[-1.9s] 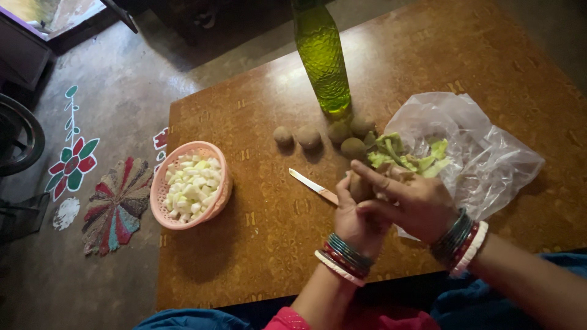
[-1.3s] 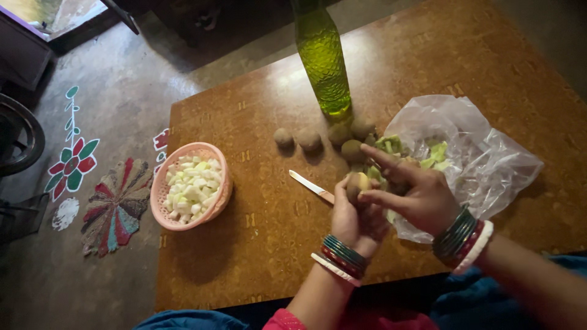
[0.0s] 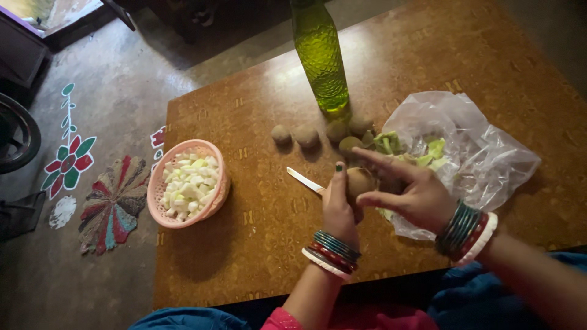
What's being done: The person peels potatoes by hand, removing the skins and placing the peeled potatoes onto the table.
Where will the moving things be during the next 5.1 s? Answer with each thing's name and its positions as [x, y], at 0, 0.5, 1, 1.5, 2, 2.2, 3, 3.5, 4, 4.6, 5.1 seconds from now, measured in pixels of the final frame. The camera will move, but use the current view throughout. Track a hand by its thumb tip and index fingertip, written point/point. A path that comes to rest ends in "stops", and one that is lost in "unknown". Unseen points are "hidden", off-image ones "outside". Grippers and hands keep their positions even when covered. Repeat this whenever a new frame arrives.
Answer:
small potato: [360, 184] [361, 197] [350, 179] [357, 177] [348, 182] [350, 190] [357, 194] [359, 194] [363, 192] [362, 185] [361, 186]
left hand: [336, 169]/[360, 182] [346, 179]/[366, 185] [331, 165]/[352, 171] [325, 168]/[357, 159] [318, 179]/[353, 170] [325, 173]/[354, 170] [342, 174]/[366, 192] [343, 177]/[366, 177] [348, 181]/[369, 179] [345, 173]/[360, 162] [341, 171]/[368, 177]
right hand: [364, 204]/[358, 149] [364, 221]/[347, 167] [363, 190]/[361, 156] [369, 193]/[368, 146] [364, 201]/[356, 161] [362, 207]/[354, 161] [362, 206]/[354, 171] [374, 194]/[369, 146] [366, 216]/[359, 161] [368, 205]/[369, 157] [371, 204]/[368, 148]

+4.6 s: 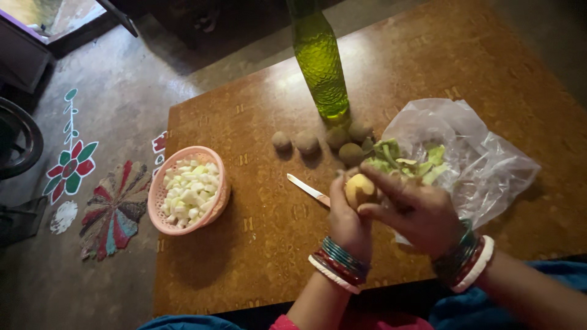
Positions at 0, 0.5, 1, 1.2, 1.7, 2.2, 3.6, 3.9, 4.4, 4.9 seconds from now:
small potato: [360, 192] [359, 192] [363, 203] [357, 203] [356, 190] [357, 199] [361, 195] [360, 203] [363, 199] [365, 189]
left hand: [343, 180]/[358, 168] [339, 177]/[366, 184] [345, 182]/[370, 190] [339, 182]/[369, 191] [338, 176]/[363, 196] [342, 184]/[357, 189] [348, 173]/[364, 187] [346, 175]/[364, 187] [350, 180]/[362, 188] [345, 177]/[372, 183]
right hand: [366, 212]/[367, 164] [368, 211]/[366, 155] [364, 226]/[348, 175] [357, 218]/[342, 186] [361, 209]/[358, 164] [358, 222]/[349, 167] [364, 217]/[359, 159] [364, 217]/[353, 185] [365, 221]/[355, 169] [366, 206]/[369, 157]

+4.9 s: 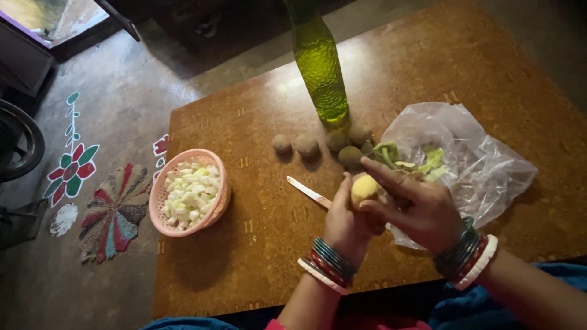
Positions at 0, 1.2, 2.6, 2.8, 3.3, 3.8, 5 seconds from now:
small potato: [365, 191] [362, 195] [357, 192] [360, 192] [364, 196] [361, 191] [272, 223]
left hand: [346, 178]/[372, 185] [341, 186]/[359, 179] [339, 174]/[364, 172] [340, 179]/[363, 176] [350, 186]/[369, 184] [348, 178]/[378, 178] [315, 189]/[304, 186]
right hand: [366, 207]/[369, 158] [363, 217]/[362, 164] [361, 215]/[360, 163] [362, 212]/[360, 165] [371, 220]/[352, 199] [366, 213]/[362, 169] [400, 154]/[382, 162]

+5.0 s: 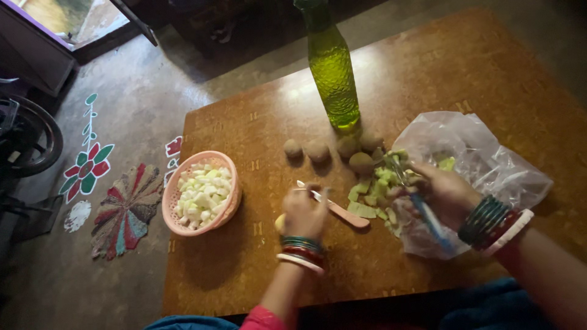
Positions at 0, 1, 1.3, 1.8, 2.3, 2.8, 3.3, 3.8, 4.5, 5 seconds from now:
round potato: [361, 163] [361, 163] [361, 163] [361, 163] [358, 174] [355, 185] [360, 206] [363, 205] [374, 198] [374, 191]
blue-handled peeler: [420, 204] [394, 192] [402, 182] [413, 178] [441, 166] [400, 158] [392, 204] [394, 209] [391, 194] [394, 185]
left hand: [326, 191]/[315, 188] [407, 215]/[386, 222] [413, 205]/[394, 212] [427, 193]/[411, 202] [372, 165]/[367, 151] [337, 169]/[369, 175] [341, 184]/[360, 189] [343, 183]/[364, 189] [357, 186]/[375, 185] [358, 172]/[381, 179]
right hand: [412, 160]/[394, 167] [431, 169]/[439, 145] [436, 177]/[441, 143] [418, 156]/[410, 162] [431, 146]/[429, 140] [401, 167]/[389, 149] [375, 221]/[360, 176] [367, 223]/[362, 173] [374, 222]/[375, 171] [384, 217]/[386, 164]

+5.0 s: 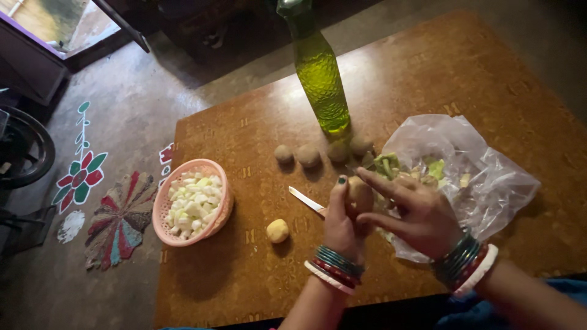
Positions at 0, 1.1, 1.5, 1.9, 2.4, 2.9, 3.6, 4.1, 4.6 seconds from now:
round potato: [359, 195] [354, 201] [358, 209] [356, 207] [357, 196] [360, 209] [362, 190] [363, 205] [361, 200]
blue-handled peeler: [376, 190] [370, 184] [377, 201] [361, 201] [381, 187] hidden hidden hidden hidden
left hand: [341, 176]/[364, 183] [329, 187]/[355, 180] [349, 198]/[355, 191] [330, 189]/[361, 187] [329, 183]/[365, 183] [343, 190]/[368, 193] [339, 173]/[372, 187] [347, 177]/[374, 190] [348, 179]/[370, 195]
right hand: [367, 222]/[366, 169] [358, 227]/[355, 164] [357, 241]/[353, 176] [362, 223]/[349, 193] [364, 222]/[364, 165] [360, 232]/[351, 179] [372, 206]/[377, 161] [366, 228]/[352, 180] [368, 217]/[343, 208]

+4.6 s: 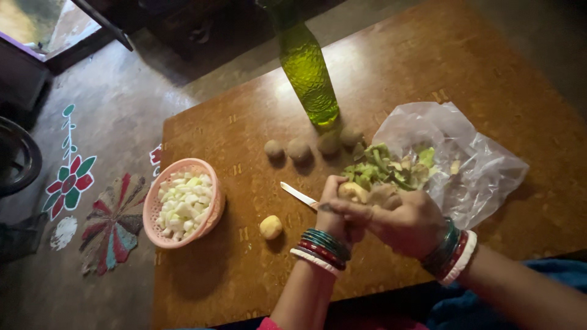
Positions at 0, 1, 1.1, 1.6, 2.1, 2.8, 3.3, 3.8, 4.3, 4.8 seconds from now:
round potato: [353, 194] [355, 189] [354, 184] [353, 188] [361, 181] [356, 189] [357, 195] [354, 202] [359, 189] [361, 190]
blue-handled peeler: hidden hidden hidden hidden hidden [377, 174] [376, 188] [355, 192] [372, 186] [371, 176]
left hand: [340, 174]/[362, 189] [341, 167]/[366, 175] [336, 167]/[367, 170] [331, 174]/[354, 172] [343, 170]/[361, 168] [335, 184]/[354, 166] [356, 189]/[359, 177] [341, 187]/[361, 183] [341, 165]/[366, 165] [362, 185]/[368, 173]
right hand: [360, 212]/[334, 204] [356, 208]/[350, 174] [366, 203]/[371, 152] [363, 204]/[363, 154] [373, 206]/[350, 197] [361, 213]/[362, 151] [360, 218]/[356, 162] [362, 218]/[350, 185] [364, 211]/[361, 173] [361, 215]/[358, 158]

